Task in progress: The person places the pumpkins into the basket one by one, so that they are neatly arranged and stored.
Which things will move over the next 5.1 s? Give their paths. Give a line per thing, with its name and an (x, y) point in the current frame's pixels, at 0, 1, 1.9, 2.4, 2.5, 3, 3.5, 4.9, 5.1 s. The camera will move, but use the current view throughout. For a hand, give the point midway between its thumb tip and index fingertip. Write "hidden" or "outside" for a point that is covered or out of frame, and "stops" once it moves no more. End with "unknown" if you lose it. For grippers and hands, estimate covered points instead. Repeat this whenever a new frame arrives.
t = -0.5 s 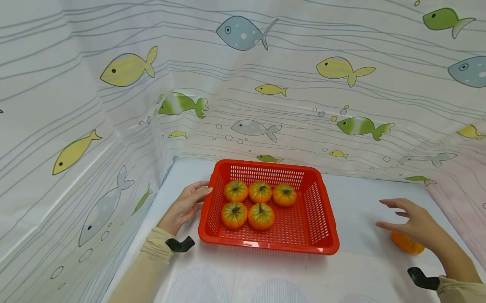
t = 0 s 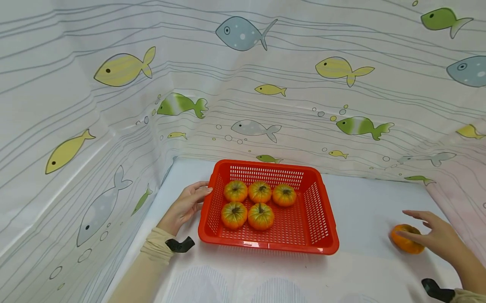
small orange pumpkin: (406, 239) (407, 239) (405, 235) (394, 228) (392, 226) (378, 217) (364, 210) (318, 202) (313, 203)
right hand: (398, 222) (411, 233) (407, 230) (395, 224) (392, 223) (377, 216) (363, 209) (314, 200) (309, 202)

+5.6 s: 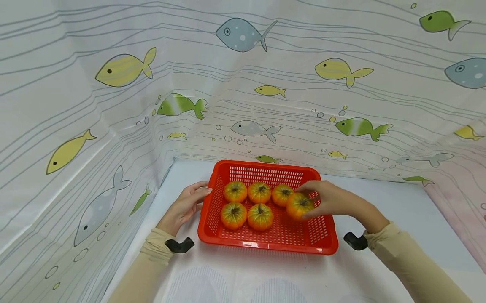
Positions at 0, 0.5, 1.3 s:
small orange pumpkin: (300, 206) (290, 212) (286, 219)
right hand: (294, 207) (285, 212) (280, 221)

